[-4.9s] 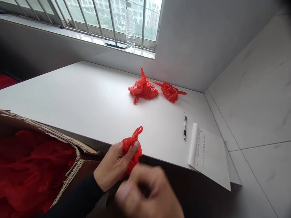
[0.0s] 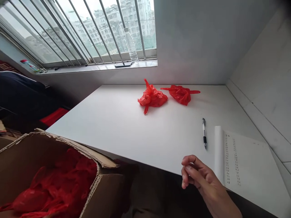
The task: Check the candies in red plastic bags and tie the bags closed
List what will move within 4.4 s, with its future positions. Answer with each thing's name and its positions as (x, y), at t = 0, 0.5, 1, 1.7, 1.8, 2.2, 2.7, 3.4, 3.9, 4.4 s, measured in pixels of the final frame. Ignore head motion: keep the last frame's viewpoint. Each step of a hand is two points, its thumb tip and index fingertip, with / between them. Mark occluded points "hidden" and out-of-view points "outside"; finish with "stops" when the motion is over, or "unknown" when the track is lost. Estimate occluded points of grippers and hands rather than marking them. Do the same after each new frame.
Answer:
red plastic bag of candies: (147, 98) (147, 98) (144, 97) (167, 152) (168, 152) (167, 150) (164, 145) (170, 146) (175, 149) (175, 148)
right hand: (188, 163)/(181, 168) (177, 170)/(171, 174) unknown

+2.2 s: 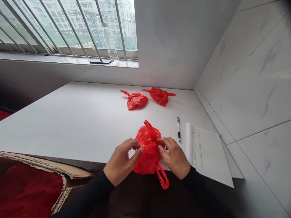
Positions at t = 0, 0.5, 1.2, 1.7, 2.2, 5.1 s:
red plastic bag of candies: (147, 150) (145, 146) (150, 146) (154, 148) (153, 146) (150, 146)
left hand: (143, 147)/(140, 153) (130, 140)/(131, 133) (141, 148)/(141, 138) (140, 154)/(145, 144) (131, 154)/(142, 155) (117, 160)/(116, 129)
right hand: (161, 147)/(156, 143) (166, 149)/(163, 142) (167, 145)/(168, 150) (178, 138)/(174, 145) (189, 134)/(182, 134) (167, 177)/(153, 162)

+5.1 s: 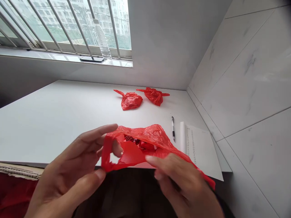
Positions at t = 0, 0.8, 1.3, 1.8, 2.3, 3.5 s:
red plastic bag of candies: (145, 145) (143, 154) (146, 152) (129, 173) (131, 169) (145, 158)
left hand: (110, 161)/(109, 130) (115, 145)/(117, 144) (128, 154)/(133, 149) outside/(162, 163) (148, 185)/(164, 186) (131, 153)/(141, 136)
right hand: (162, 176)/(148, 161) (180, 179)/(167, 162) (192, 176)/(187, 170) unknown

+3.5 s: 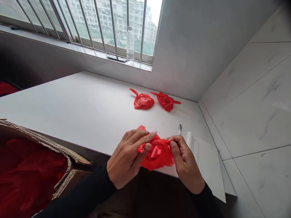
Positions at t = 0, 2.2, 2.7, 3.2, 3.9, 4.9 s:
red plastic bag of candies: (144, 101) (144, 101) (144, 101) (147, 149) (147, 154) (150, 150)
right hand: (172, 143)/(167, 145) (139, 118)/(139, 116) (142, 119)/(143, 115) (157, 135)/(153, 131) (160, 141)/(155, 139) (161, 142)/(159, 141)

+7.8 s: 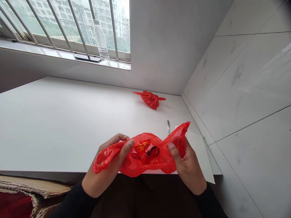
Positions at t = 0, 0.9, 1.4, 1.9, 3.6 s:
red plastic bag of candies: (145, 155) (146, 157) (146, 160) (146, 160) (163, 211)
left hand: (134, 142)/(129, 150) (138, 141)/(139, 146) (134, 138)/(137, 141) (134, 141)/(137, 137) (158, 187)/(157, 210)
right hand: (170, 143)/(171, 143) (153, 160)/(142, 147) (155, 148)/(157, 151) (157, 154)/(150, 149) (170, 186)/(163, 175)

